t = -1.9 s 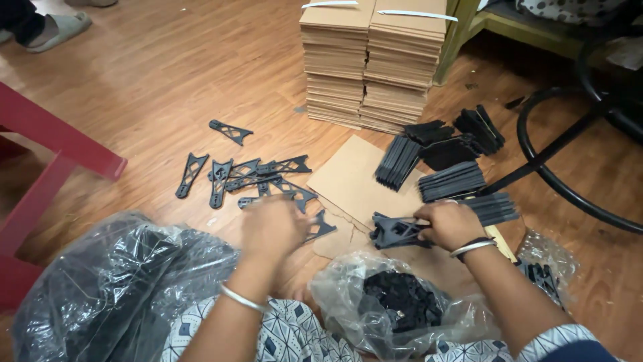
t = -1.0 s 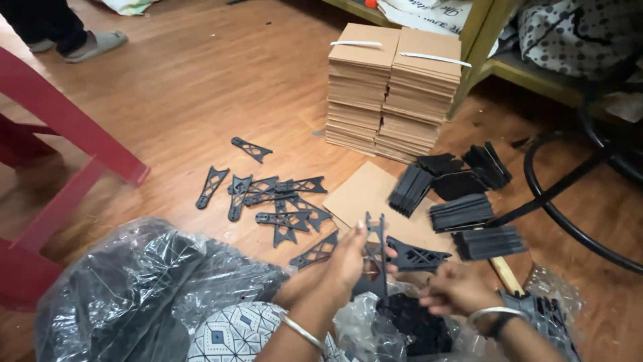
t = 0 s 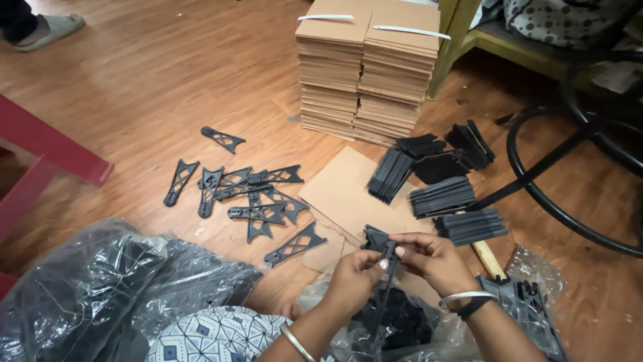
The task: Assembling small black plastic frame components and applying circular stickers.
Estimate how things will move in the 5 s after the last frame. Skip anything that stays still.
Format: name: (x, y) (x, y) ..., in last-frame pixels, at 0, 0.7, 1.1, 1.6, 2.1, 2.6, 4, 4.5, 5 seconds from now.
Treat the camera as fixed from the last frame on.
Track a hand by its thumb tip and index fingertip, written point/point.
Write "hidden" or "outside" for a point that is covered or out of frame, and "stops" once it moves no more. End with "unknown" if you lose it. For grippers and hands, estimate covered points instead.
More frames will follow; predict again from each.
pair of black lattice frames: (384, 287) (376, 286) (376, 283) (343, 257) (294, 233) stops
pair of black lattice frames: hidden hidden hidden hidden (374, 250) (346, 227) (377, 267) (371, 262) (375, 274)
stack of black lattice frames: (379, 239) (379, 239) (379, 239) (389, 249) (387, 253) (384, 241) stops
left hand: (387, 263)/(390, 264) (384, 257)/(381, 259) (375, 249)/(377, 252) (322, 221)/(319, 228) (374, 272)/(364, 215) (347, 221)/(348, 201) (381, 244)/(387, 246) (377, 245)/(376, 244) (379, 247)/(379, 252)
right hand: (401, 252)/(392, 240) (389, 247)/(387, 250) (386, 253)/(384, 260) (404, 252)/(410, 234) (402, 261)/(402, 237) (385, 309)/(393, 294) (397, 235)/(391, 218) (390, 240)/(384, 233) (387, 239)/(384, 240)

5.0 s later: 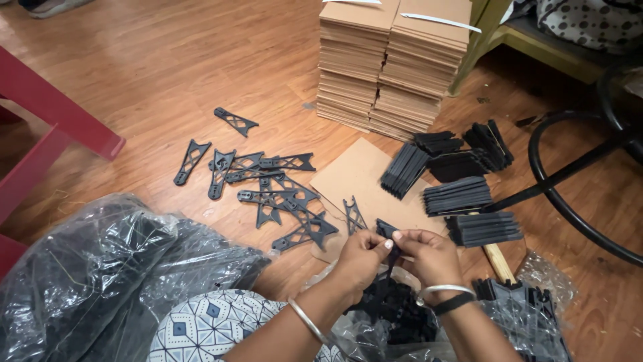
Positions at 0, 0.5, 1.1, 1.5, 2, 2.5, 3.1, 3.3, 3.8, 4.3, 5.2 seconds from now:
pair of black lattice frames: (384, 269) (379, 267) (374, 272) (295, 199) (285, 194) (285, 194) (285, 194) (285, 194) (285, 194) (285, 194) hidden
pair of black lattice frames: (354, 217) (354, 217) (354, 217) (354, 217) (333, 228) (339, 245) (375, 281) (372, 281) (376, 281) (378, 282) (293, 197)
left hand: (390, 242)/(390, 247) (384, 239)/(381, 238) (381, 242)/(377, 243) (290, 177)/(250, 174) (339, 198)/(329, 196) (350, 207)/(352, 206) (389, 258)/(392, 247) (384, 256)/(389, 245) (387, 247)/(386, 243) (388, 251)/(380, 250) (314, 198)/(266, 189)
right hand: (400, 235)/(396, 236) (397, 241)/(391, 238) (388, 247)/(389, 250) (352, 220)/(363, 209) (337, 224)/(339, 211) (382, 297)/(378, 277) (409, 236)/(405, 226) (406, 245)/(400, 238) (400, 243)/(392, 236) (393, 248)/(392, 248) (423, 264)/(423, 239)

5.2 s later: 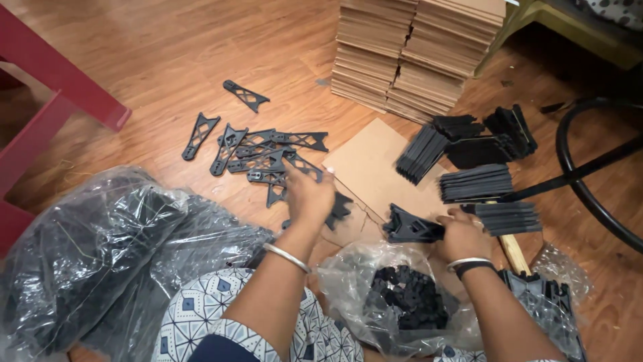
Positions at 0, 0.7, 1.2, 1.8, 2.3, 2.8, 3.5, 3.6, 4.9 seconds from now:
pair of black lattice frames: hidden (371, 198) (386, 235) (386, 249) (382, 255) (380, 262) (380, 257) (381, 261) (324, 193)
small round black connector: hidden hidden (441, 202) (404, 212) (403, 209) hidden hidden hidden hidden
left hand: (329, 172)/(280, 161) (370, 198)/(366, 178) (391, 207)/(396, 207) (400, 217)/(401, 223) (398, 213)/(402, 220) (401, 221)/(399, 227) (393, 214)/(394, 217) (395, 216)/(391, 220) (395, 225)/(384, 204)
right hand: (435, 245)/(437, 220) (408, 260)/(400, 251) (447, 208)/(445, 195) (416, 214)/(411, 209) (415, 211)/(410, 210) (411, 214)/(408, 212) (408, 218)/(401, 219) (407, 219)/(402, 221) (431, 237)/(436, 214)

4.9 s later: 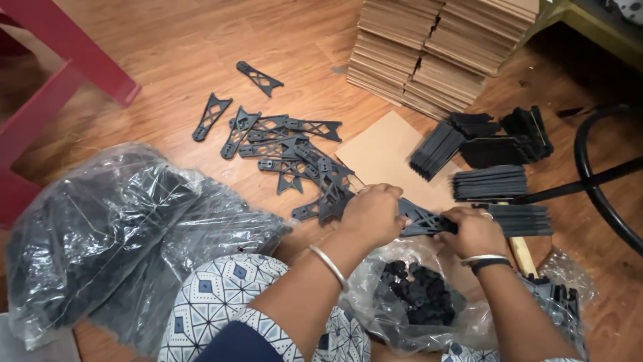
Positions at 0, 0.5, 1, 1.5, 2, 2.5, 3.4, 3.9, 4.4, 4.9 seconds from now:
pair of black lattice frames: (417, 217) (414, 218) (392, 215) (401, 226) (395, 232) (409, 249) (416, 245) (408, 247) stops
left hand: (406, 224)/(396, 201) (411, 235)/(404, 195) (400, 197)/(395, 195) (410, 205)/(420, 197) (406, 199)/(413, 198) (423, 223)/(431, 223) (424, 224)/(430, 224) (425, 210)/(427, 214) (428, 216)/(422, 217) (419, 207)/(419, 209)
right hand: (439, 237)/(445, 215) (435, 231)/(441, 207) (417, 287)/(401, 266) (417, 301)/(399, 283) (401, 291)/(398, 285) (454, 208)/(451, 195) (452, 204)/(451, 185) (443, 213)/(437, 201) (432, 207)/(429, 206) (426, 214)/(420, 214)

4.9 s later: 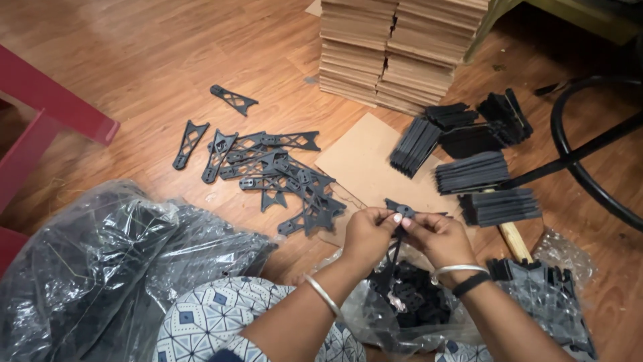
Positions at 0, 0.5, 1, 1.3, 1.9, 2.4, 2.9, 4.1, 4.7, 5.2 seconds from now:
pair of black lattice frames: (390, 256) (390, 254) (286, 182) (265, 180) stops
pair of black lattice frames: hidden hidden hidden (408, 217) (376, 213) (378, 228) (382, 235) (396, 260) (389, 255) (393, 253)
left hand: (398, 216)/(399, 217) (388, 217)/(385, 218) (340, 172)/(308, 156) (404, 228)/(390, 192) (367, 180)/(380, 181) (381, 195)/(394, 194) (387, 201)/(397, 202) (408, 225)/(412, 225) (413, 219)/(409, 220) (409, 215)/(407, 214)
right hand: (407, 221)/(402, 221) (396, 225)/(402, 230) (448, 235)/(449, 221) (423, 216)/(416, 194) (398, 301)/(403, 296) (421, 297)/(414, 287) (426, 292)/(427, 292) (424, 217)/(413, 208) (421, 215)/(414, 208) (420, 207)/(419, 205)

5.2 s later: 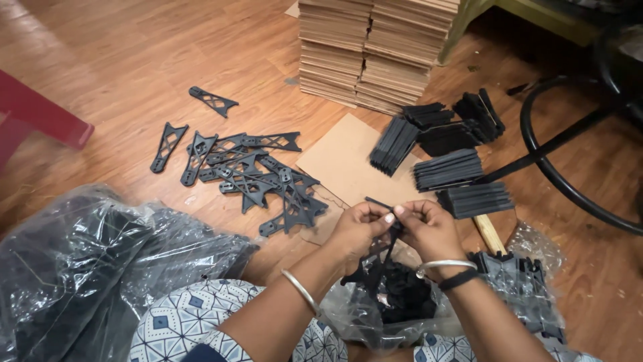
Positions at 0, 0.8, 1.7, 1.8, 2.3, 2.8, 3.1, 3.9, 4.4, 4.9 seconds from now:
pair of black lattice frames: (377, 256) (386, 252) (374, 274) (372, 275) (366, 265) (257, 164) (238, 172) stops
pair of black lattice frames: hidden hidden hidden hidden hidden hidden hidden (344, 242) (375, 265) (388, 255)
stack of black lattice frames: (396, 220) (396, 220) (396, 220) (396, 220) (396, 220) (395, 224) (394, 223) (382, 219) (382, 219) hidden
small round black connector: hidden hidden hidden hidden hidden hidden hidden hidden (395, 221) (404, 210)
left hand: (392, 218)/(389, 218) (384, 216)/(381, 215) (391, 241)/(379, 237) (389, 239)/(380, 235) (386, 211)/(371, 231) (276, 153)/(249, 158) (333, 184)/(301, 166) (360, 214)/(365, 208) (390, 241)/(400, 238) (395, 231)/(398, 228)
right hand: (402, 210)/(400, 208) (390, 224)/(395, 229) (391, 234)/(403, 235) (393, 232)/(397, 239) (383, 230)/(389, 231) (421, 235)/(425, 211) (423, 234)/(421, 215) (400, 289)/(403, 280) (407, 222)/(398, 213) (416, 213)/(406, 205)

